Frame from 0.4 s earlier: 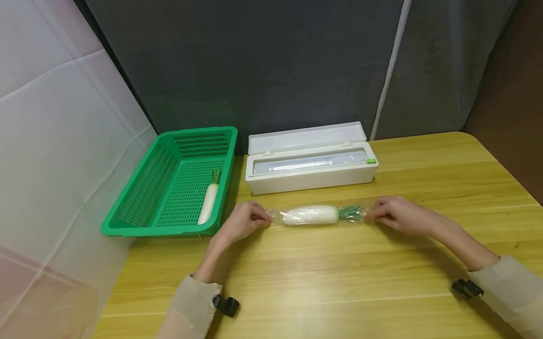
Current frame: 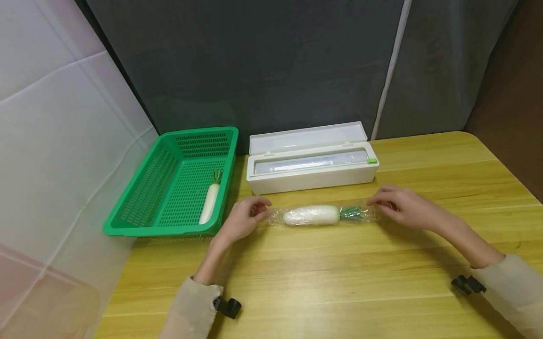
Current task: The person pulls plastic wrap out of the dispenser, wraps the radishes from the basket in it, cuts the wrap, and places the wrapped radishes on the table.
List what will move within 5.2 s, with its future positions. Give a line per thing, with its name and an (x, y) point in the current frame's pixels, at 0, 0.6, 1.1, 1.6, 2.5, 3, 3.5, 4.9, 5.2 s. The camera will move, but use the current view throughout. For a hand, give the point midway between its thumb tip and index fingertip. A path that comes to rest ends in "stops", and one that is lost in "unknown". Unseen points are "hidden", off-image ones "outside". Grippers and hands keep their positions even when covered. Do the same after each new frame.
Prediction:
white radish in plastic wrap: (318, 216) (318, 215) (318, 215) (318, 214) (318, 204) (321, 188) (326, 173) stops
left hand: (260, 209) (274, 207) (277, 215) (276, 217) (273, 208) (270, 195) (264, 181) (260, 174) (260, 174)
right hand: (358, 207) (340, 208) (339, 215) (341, 214) (348, 202) (354, 182) (368, 162) (382, 156) (387, 154)

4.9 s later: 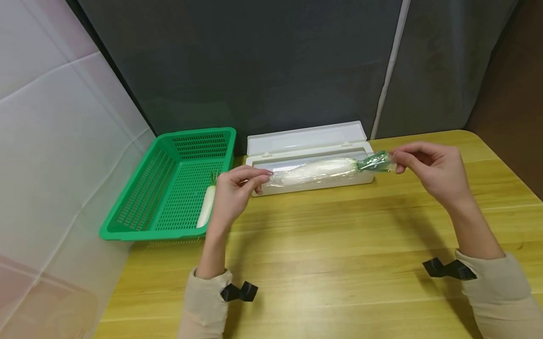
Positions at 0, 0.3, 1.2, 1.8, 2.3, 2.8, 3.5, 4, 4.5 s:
white radish in plastic wrap: (327, 169) (329, 171) (331, 166) (333, 168) (333, 167) (338, 171) (340, 183) (340, 184) (333, 171)
left hand: (258, 176) (258, 176) (259, 176) (260, 175) (264, 173) (275, 182) (304, 195) (311, 196) (309, 188)
right hand: (382, 156) (387, 155) (386, 153) (386, 152) (385, 150) (379, 154) (370, 163) (363, 163) (355, 162)

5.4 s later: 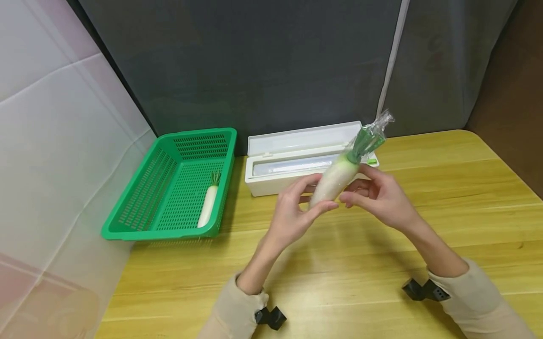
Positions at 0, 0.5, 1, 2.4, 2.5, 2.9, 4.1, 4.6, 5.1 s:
white radish in plastic wrap: (342, 172) (349, 174) (365, 163) (410, 131) (413, 131) (423, 130) (450, 144) (463, 157) (472, 162)
left hand: (319, 191) (324, 191) (313, 188) (270, 168) (268, 168) (262, 168) (251, 170) stops
right hand: (329, 185) (333, 183) (349, 166) (395, 137) (399, 136) (408, 133) (433, 141) (446, 152) (460, 160)

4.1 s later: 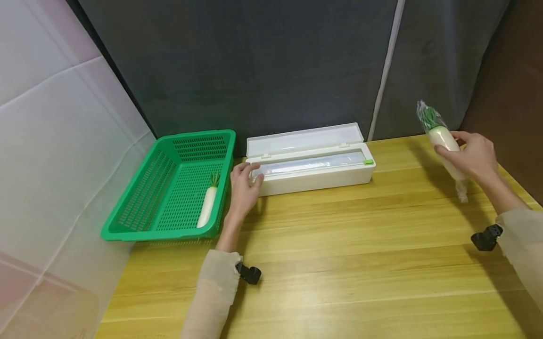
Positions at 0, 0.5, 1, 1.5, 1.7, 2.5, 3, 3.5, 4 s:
white radish in plastic wrap: (445, 144) (457, 157) (467, 163) (472, 163) stops
right hand: (429, 142) (442, 153) (455, 161) (460, 163) (461, 161) (453, 151) (426, 148) (397, 148) (365, 153)

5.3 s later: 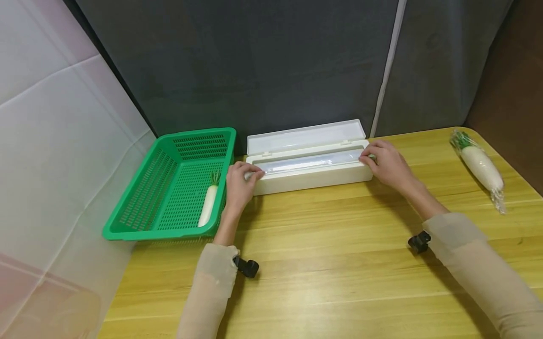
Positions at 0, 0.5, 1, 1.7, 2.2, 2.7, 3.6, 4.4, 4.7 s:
clear plastic wrap sheet: (310, 162) (310, 162) (310, 161) (309, 161) (310, 160) (309, 158) (307, 153) (306, 145) hidden
left hand: (251, 172) (248, 170) (247, 167) (248, 163) (250, 164) (250, 167) (242, 154) (237, 143) unknown
right hand: (349, 160) (350, 157) (349, 150) (348, 147) (343, 153) (344, 147) (346, 138) (350, 125) unknown

